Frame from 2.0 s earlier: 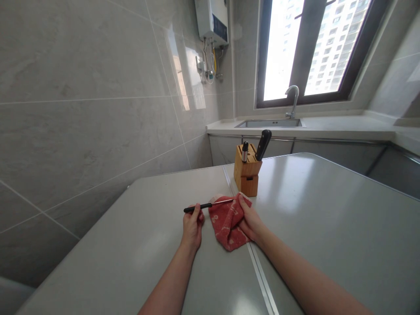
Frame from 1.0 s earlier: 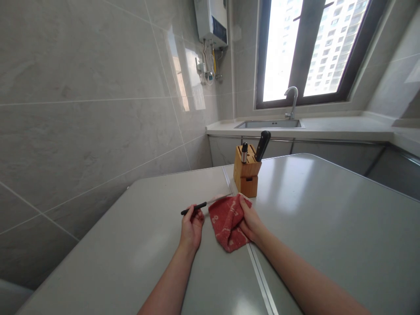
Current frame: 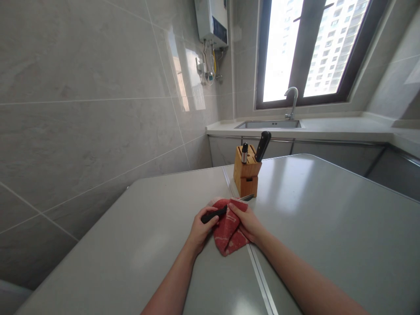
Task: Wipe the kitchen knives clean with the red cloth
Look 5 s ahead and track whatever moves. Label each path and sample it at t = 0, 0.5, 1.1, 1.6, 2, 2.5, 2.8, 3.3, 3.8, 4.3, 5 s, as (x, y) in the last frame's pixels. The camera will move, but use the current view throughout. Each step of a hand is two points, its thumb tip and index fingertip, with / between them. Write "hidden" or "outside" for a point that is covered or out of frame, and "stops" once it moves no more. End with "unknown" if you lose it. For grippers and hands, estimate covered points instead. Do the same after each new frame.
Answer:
small black-handled knife: (227, 208) (230, 208) (226, 208) (219, 206) (211, 207) (209, 206) (207, 207) (206, 207) (206, 207) (204, 209) (225, 201)
left hand: (219, 217)/(217, 211) (213, 210)/(218, 212) (216, 213)/(216, 210) (206, 208)/(207, 207) (196, 205)/(199, 205) (188, 205)/(195, 207) (185, 207)/(192, 207) (185, 207)/(191, 207) (184, 207)/(191, 206) (181, 209)/(189, 208) (207, 209)/(209, 208)

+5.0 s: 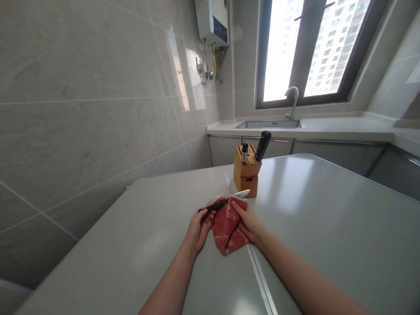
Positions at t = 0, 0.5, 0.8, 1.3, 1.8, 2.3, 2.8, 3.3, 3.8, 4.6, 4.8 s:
small black-handled knife: (224, 201) (229, 206) (228, 205) (221, 201) (232, 207) (231, 208) (230, 208) (227, 205) (221, 200) (230, 207) (229, 207)
left hand: (207, 209)/(208, 208) (222, 218)/(221, 220) (222, 217)/(222, 220) (218, 213)/(219, 213) (224, 220)/(225, 218) (222, 218)/(225, 217) (221, 217)/(224, 216) (219, 215)/(222, 214) (215, 212)/(217, 209) (222, 217)/(223, 216) (221, 217)/(223, 216)

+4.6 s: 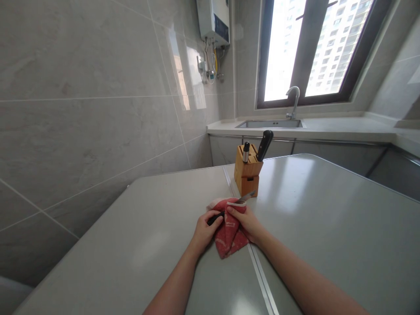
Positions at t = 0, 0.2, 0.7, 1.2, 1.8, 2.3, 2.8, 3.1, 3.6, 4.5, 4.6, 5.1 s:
small black-handled knife: (231, 207) (230, 206) (230, 206) (230, 206) (230, 206) (230, 205) (228, 205) (229, 204) (227, 203) (224, 202) (223, 201) (230, 207)
left hand: (222, 217)/(224, 216) (221, 216)/(223, 215) (221, 216)/(223, 214) (221, 216)/(223, 215) (222, 216)/(223, 214) (221, 216)/(223, 214) (221, 215)/(222, 213) (220, 215)/(222, 212) (220, 214)/(222, 212) (217, 212)/(219, 209) (217, 212)/(218, 209) (223, 216)/(225, 215)

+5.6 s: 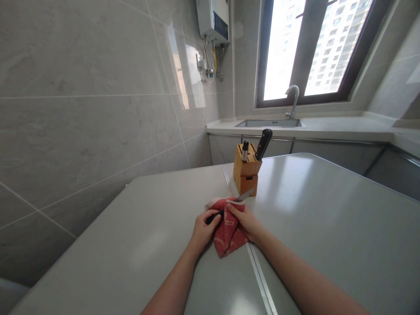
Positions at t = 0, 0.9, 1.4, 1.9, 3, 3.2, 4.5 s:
small black-handled knife: (229, 206) (227, 204) (226, 202) hidden (221, 203) (220, 198) (231, 208)
right hand: (230, 205)/(227, 203) (229, 206)/(226, 203) (229, 206)/(228, 203) (228, 207)/(226, 202) (226, 217)/(222, 206) (226, 213)/(222, 206) (228, 212)/(228, 205)

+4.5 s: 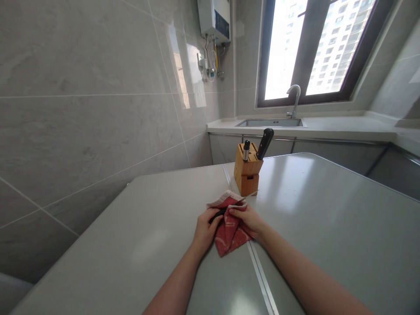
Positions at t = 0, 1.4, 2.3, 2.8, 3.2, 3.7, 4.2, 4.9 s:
small black-handled knife: (232, 207) (228, 203) (234, 208) (234, 207) (233, 206) (231, 204) (226, 200) (232, 206)

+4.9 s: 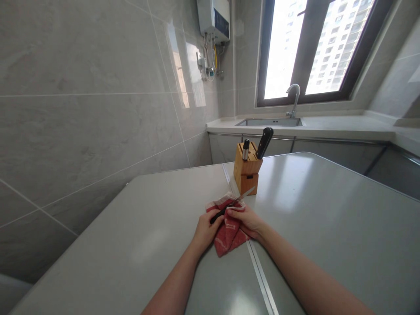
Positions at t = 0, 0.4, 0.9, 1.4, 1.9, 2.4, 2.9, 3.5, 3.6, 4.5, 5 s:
small black-handled knife: (232, 205) (232, 205) (232, 205) (231, 205) (232, 204) (232, 205) (231, 203) (219, 195) (218, 195) (231, 203) (234, 202)
left hand: (224, 216)/(227, 213) (224, 216)/(227, 213) (223, 215)/(226, 212) (223, 215)/(227, 211) (223, 215)/(227, 211) (223, 215)/(227, 212) (222, 214)/(227, 212) (215, 208)/(219, 205) (216, 209)/(219, 205) (218, 211)/(223, 219) (216, 209)/(222, 223)

